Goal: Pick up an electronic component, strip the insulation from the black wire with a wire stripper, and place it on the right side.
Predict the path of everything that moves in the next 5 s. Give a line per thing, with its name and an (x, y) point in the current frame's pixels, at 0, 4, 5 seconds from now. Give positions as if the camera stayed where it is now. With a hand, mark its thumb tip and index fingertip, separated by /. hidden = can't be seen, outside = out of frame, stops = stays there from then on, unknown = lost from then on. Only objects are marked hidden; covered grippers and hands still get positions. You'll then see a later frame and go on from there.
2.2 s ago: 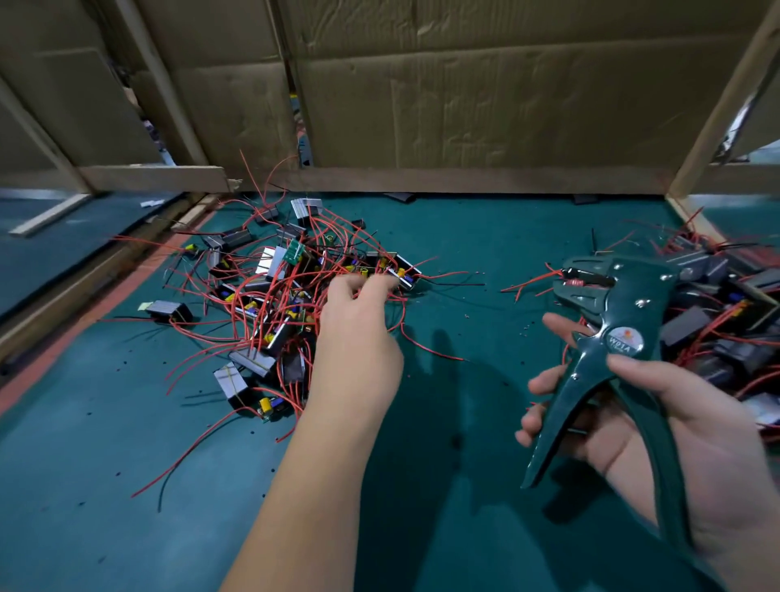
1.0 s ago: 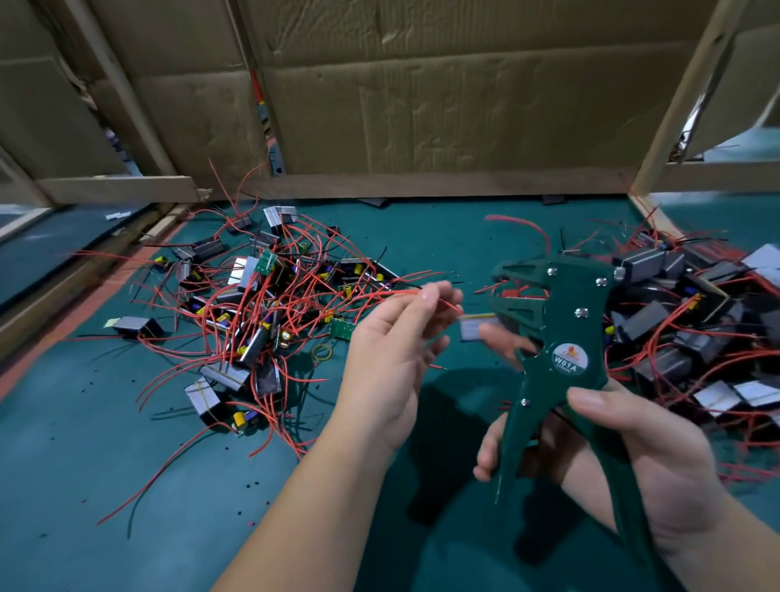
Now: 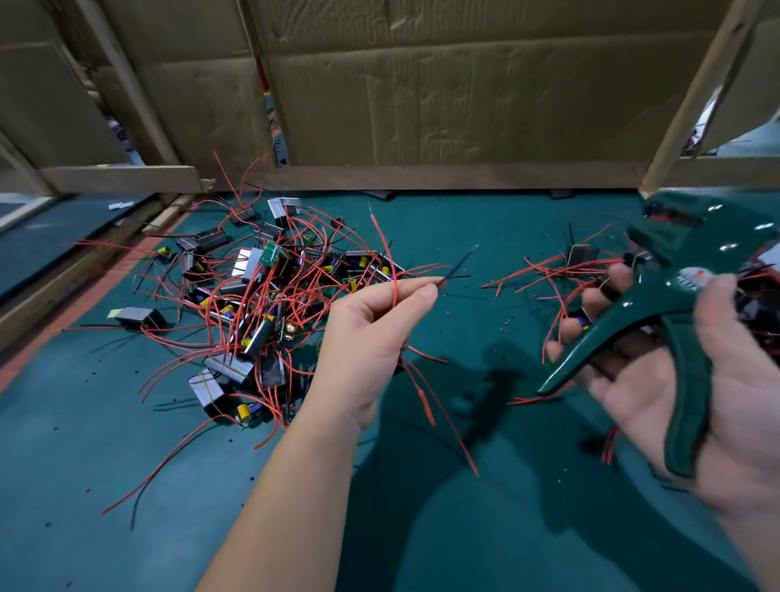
green wire stripper: (680, 293) (552, 346) (533, 348)
left hand: (432, 289)/(449, 287) (407, 277)/(416, 292) (407, 260)/(400, 310)
right hand: (718, 272)/(610, 268) (512, 338)/(496, 399) (552, 352)/(456, 386)

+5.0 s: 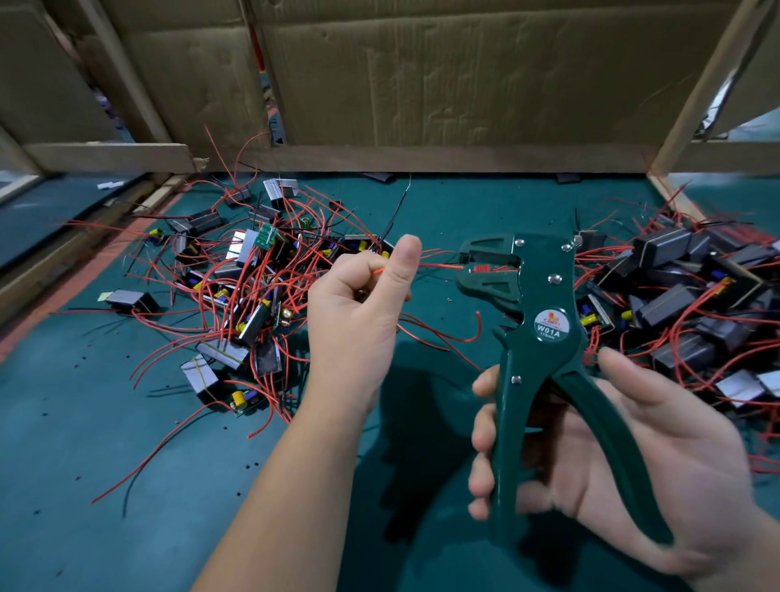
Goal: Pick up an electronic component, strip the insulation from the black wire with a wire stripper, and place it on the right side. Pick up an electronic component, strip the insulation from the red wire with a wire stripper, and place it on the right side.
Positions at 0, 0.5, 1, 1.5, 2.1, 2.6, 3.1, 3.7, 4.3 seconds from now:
green wire stripper: (545, 336) (551, 335) (557, 335) (595, 300) (702, 268) (673, 289) (635, 298) stops
left hand: (411, 241)/(403, 295) (418, 244)/(410, 298) (425, 243)/(421, 303) (409, 259)/(457, 287) (369, 298)/(380, 269) (358, 309)/(372, 284) (383, 303)/(375, 275) (373, 285)/(309, 222) (398, 256)/(403, 242)

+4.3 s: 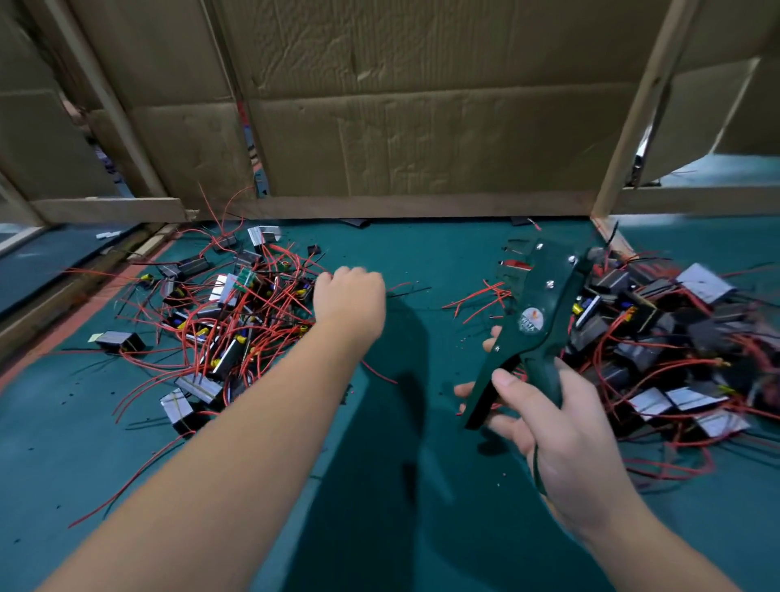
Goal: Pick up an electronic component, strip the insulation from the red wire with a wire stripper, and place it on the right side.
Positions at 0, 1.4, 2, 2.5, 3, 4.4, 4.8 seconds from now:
green wire stripper: (528, 330) (480, 338) (460, 350) hidden hidden hidden hidden
left hand: (362, 294)/(368, 282) (381, 297)/(382, 307) (365, 295)/(366, 302) unknown
right hand: (501, 380)/(485, 350) (493, 395)/(428, 374) (469, 388)/(407, 396) unknown

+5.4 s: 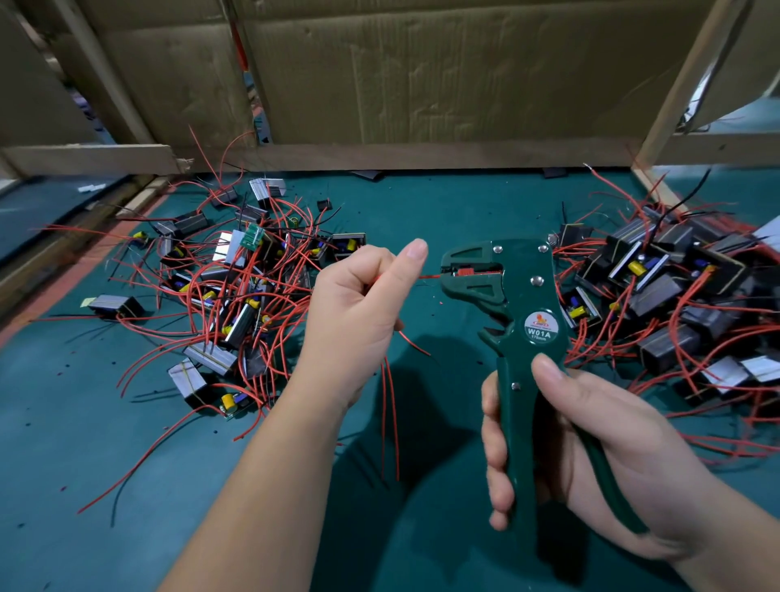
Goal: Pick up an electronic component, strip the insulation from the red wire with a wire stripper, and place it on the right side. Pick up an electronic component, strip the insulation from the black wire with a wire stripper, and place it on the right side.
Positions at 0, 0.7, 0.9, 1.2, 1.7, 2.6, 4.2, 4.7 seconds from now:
green wire stripper: hidden (613, 290) (670, 270) (622, 291) (610, 290) (600, 298) (592, 297) (572, 303)
black box component with wires: hidden hidden hidden hidden hidden (318, 271) (329, 243) (470, 315)

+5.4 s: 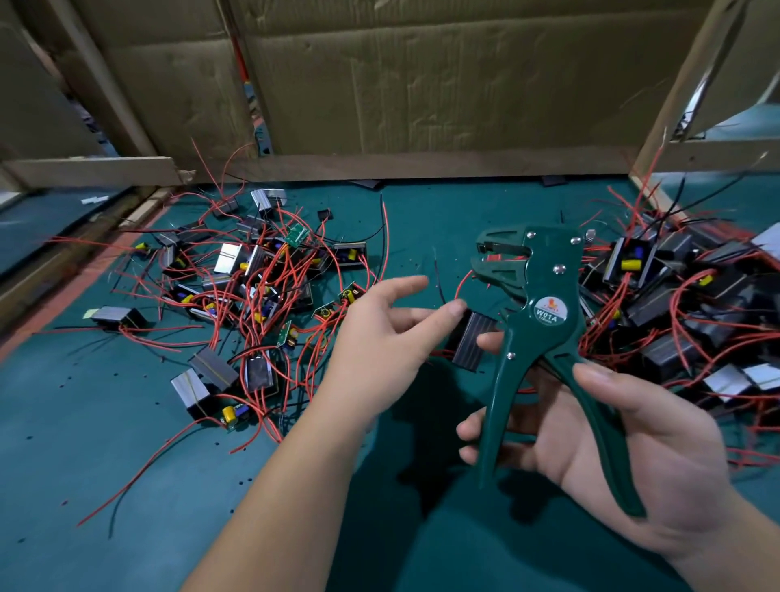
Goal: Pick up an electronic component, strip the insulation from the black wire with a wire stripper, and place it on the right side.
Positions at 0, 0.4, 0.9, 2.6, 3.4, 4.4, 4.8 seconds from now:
green wire stripper: (544, 322) (540, 324) (529, 333) hidden hidden (546, 328) (503, 356)
black box component with wires: (470, 339) (445, 343) (404, 356) hidden hidden (418, 338) (457, 330)
left hand: (466, 304)/(434, 267) (436, 284)/(447, 272) (427, 265)/(430, 283) unknown
right hand: (587, 391)/(466, 342) (581, 390)/(466, 344) (572, 398)/(464, 368) unknown

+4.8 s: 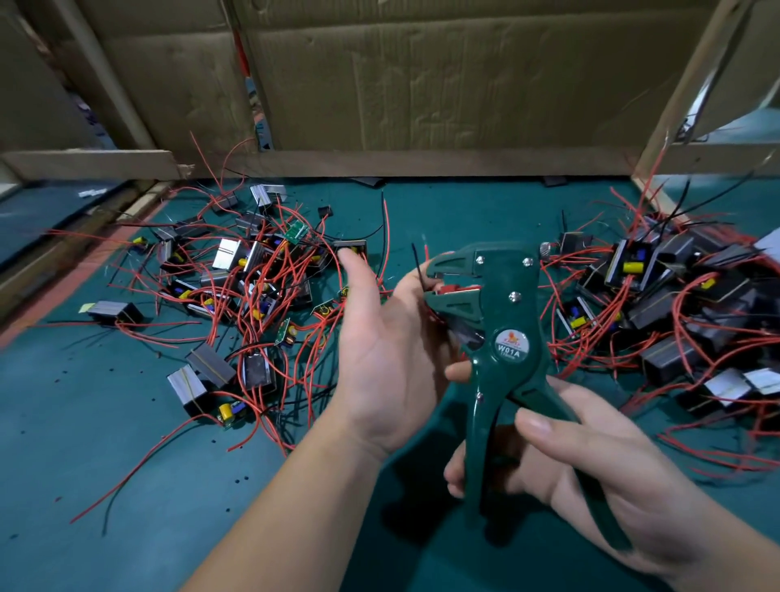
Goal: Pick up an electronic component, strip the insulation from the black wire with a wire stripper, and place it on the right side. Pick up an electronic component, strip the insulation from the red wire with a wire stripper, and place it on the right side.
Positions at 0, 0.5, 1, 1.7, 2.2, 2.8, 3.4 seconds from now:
green wire stripper: (507, 356) (564, 326) (610, 301) (599, 307) (599, 309) (601, 307) (589, 308)
grey box component with wires: hidden hidden hidden (307, 291) (304, 282) (330, 228) (356, 256)
left hand: (357, 248)/(489, 269) (319, 284)/(336, 254) (285, 306)/(249, 287) (273, 260)/(279, 263) (323, 282)/(294, 272) (366, 250)/(348, 232) (410, 270)/(379, 265)

